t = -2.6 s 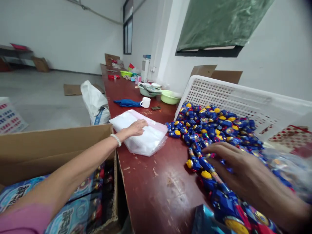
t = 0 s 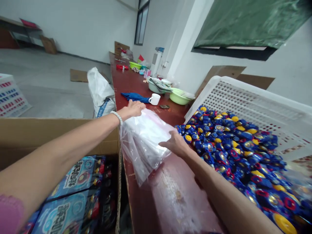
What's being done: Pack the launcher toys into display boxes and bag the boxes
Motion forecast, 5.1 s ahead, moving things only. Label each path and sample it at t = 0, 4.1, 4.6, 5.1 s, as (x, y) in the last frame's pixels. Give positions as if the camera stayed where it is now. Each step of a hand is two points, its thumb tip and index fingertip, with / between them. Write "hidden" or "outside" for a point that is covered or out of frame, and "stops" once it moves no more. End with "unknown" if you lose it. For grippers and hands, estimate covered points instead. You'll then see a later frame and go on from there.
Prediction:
clear plastic bag: (178, 198) outside outside outside
stack of clear plastic bags: (146, 140) (161, 147) stops
left hand: (144, 113)/(144, 109) outside/(244, 223) unknown

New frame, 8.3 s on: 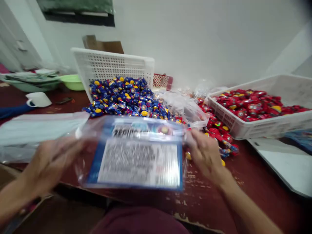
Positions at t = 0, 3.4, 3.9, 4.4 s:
blue display box of launcher toys: (139, 155) (140, 164) stops
clear plastic bag: (127, 151) hidden (142, 137) (135, 140)

